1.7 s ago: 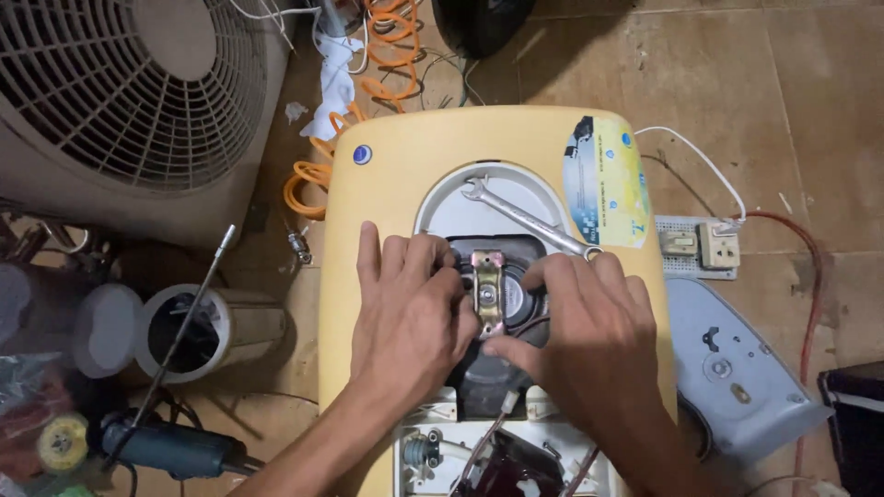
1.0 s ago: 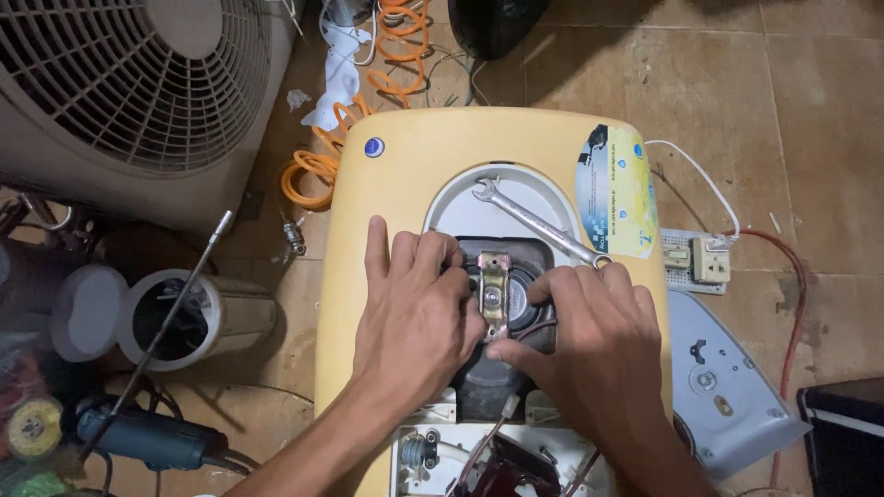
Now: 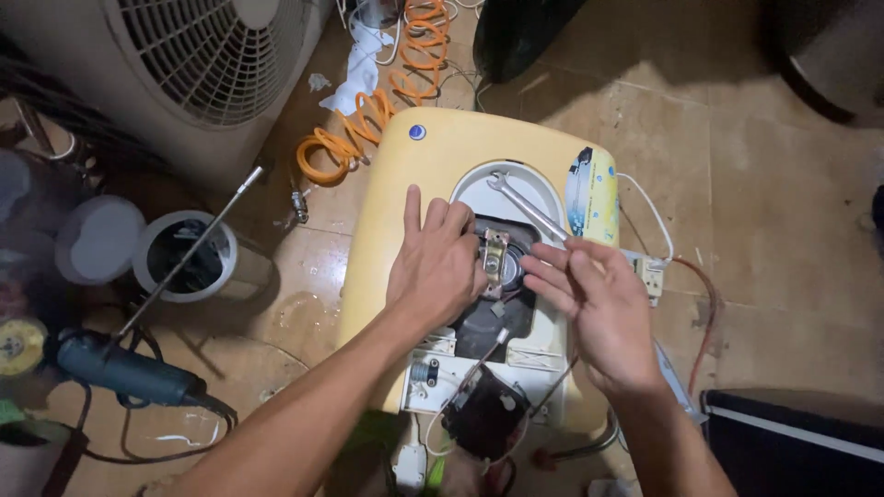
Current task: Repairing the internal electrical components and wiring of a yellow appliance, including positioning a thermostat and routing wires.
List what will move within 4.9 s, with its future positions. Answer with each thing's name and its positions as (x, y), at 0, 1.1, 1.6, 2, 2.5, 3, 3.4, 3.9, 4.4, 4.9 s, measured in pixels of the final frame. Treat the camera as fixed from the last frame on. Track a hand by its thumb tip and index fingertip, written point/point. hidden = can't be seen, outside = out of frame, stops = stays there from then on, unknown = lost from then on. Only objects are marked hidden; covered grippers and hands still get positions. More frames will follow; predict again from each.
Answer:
brown wire with white connector: (559, 381) (546, 385) (548, 388) (549, 384) (556, 380) (561, 374) (544, 394) (575, 313) (555, 376) (556, 380)
right hand: (579, 265)/(573, 250) (478, 307)/(497, 261) (480, 302)/(505, 260) (496, 292)/(518, 253) (510, 261)/(510, 246) (517, 271)/(516, 255) (483, 306)/(497, 271) (572, 264)/(572, 250) (499, 265)/(495, 250) (497, 268)/(497, 259)

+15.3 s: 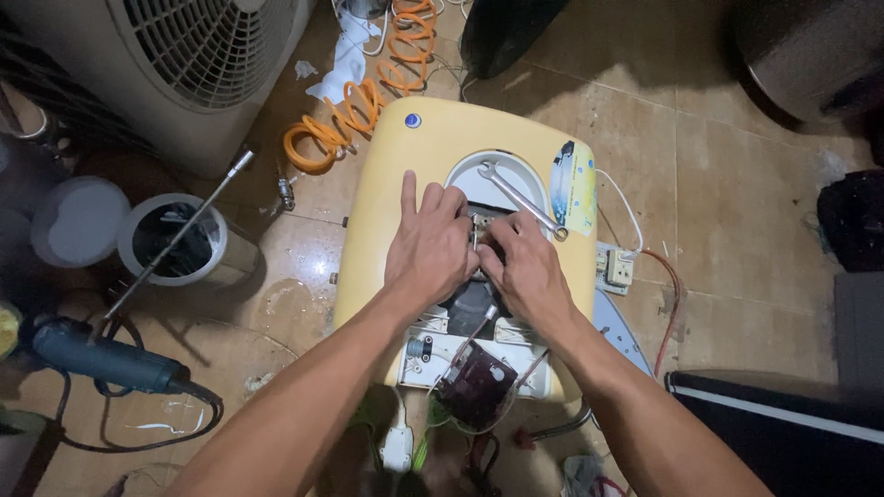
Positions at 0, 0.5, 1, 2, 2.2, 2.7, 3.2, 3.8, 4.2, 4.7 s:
brown wire with white connector: (537, 360) (531, 364) (525, 347) (552, 364) (549, 368) (551, 358) (551, 349) (529, 337) (537, 343) (542, 339)
left hand: (468, 249)/(458, 236) (464, 247)/(451, 238) (414, 252)/(409, 244) (476, 254)/(474, 228) (483, 272)/(468, 238) (483, 270)/(476, 233) (481, 269)/(472, 236) (457, 243)/(454, 239) (451, 236)/(450, 240) (448, 231)/(445, 238)
right hand: (481, 249)/(483, 244) (475, 247)/(481, 243) (484, 243)/(488, 228) (511, 297)/(525, 254) (496, 300)/(508, 257) (502, 288)/(505, 260) (501, 283)/(506, 250) (482, 239)/(483, 229) (490, 257)/(493, 244) (491, 258)/(496, 246)

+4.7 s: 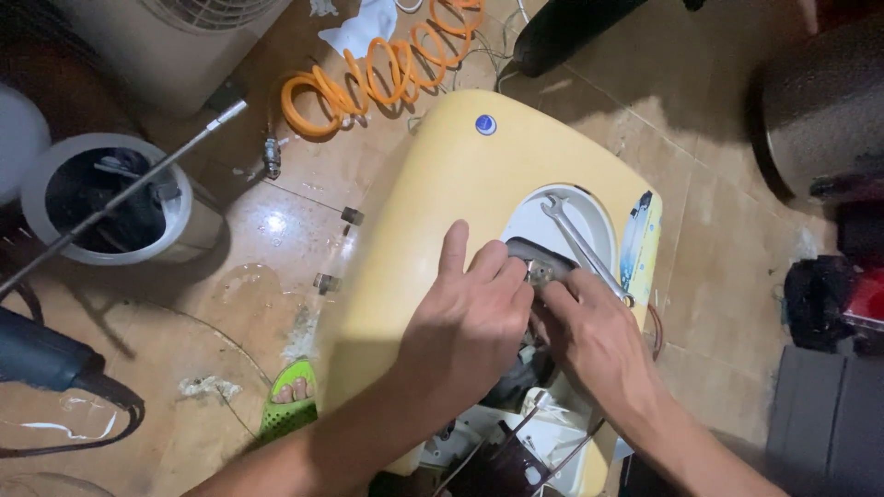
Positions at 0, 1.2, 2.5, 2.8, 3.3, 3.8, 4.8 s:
silver combination wrench: (586, 250) (586, 250) (586, 250) (586, 250) (586, 250) (586, 250) (560, 236)
brown wire with white connector: (583, 442) (576, 450) (569, 449) (567, 448) (567, 437) (572, 441) (601, 394)
left hand: (519, 296)/(511, 302) (518, 304)/(511, 308) (513, 300)/(507, 306) (512, 300)/(505, 306) (512, 297)/(504, 304) (514, 302)/(508, 306) (511, 328)/(553, 260)
right hand: (533, 317)/(544, 306) (529, 319)/(540, 308) (529, 318)/(538, 301) (525, 316)/(536, 298) (533, 309)/(537, 298) (531, 316)/(541, 303) (584, 285)/(607, 256)

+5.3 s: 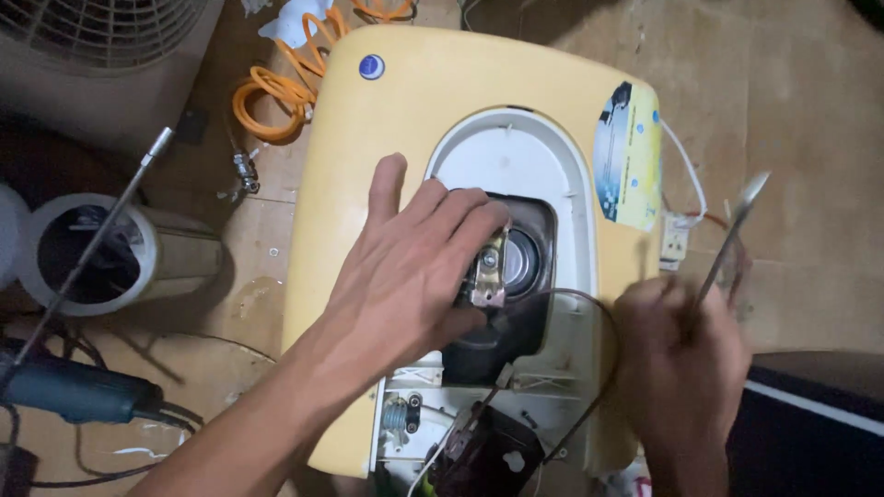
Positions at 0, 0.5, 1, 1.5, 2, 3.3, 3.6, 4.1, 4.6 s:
silver combination wrench: (721, 258) (781, 349) (813, 395) (802, 398) (780, 388) hidden hidden hidden hidden
dark maroon thermostat: (490, 453) (502, 433) (502, 392) (514, 361) (510, 355) (493, 353) (497, 356) (503, 351) (511, 369)
brown wire with white connector: (612, 331) (681, 304) (810, 348) (819, 331) (792, 320) (630, 181) stops
left hand: (466, 323)/(505, 227) (494, 460)/(526, 403) (523, 463)/(517, 340) (524, 432)/(519, 300) (516, 425)/(519, 300) (438, 398)/(426, 366) (440, 398)/(429, 369) (466, 404)/(453, 356) (473, 410)/(452, 373)
right hand: (652, 290)/(642, 322) (657, 343)/(702, 381) (731, 347)/(764, 376) (701, 367)/(725, 338) (694, 369)/(709, 340) (508, 434)/(520, 296) (514, 436)/(522, 309) (510, 429)/(532, 315) (514, 437)/(543, 328)

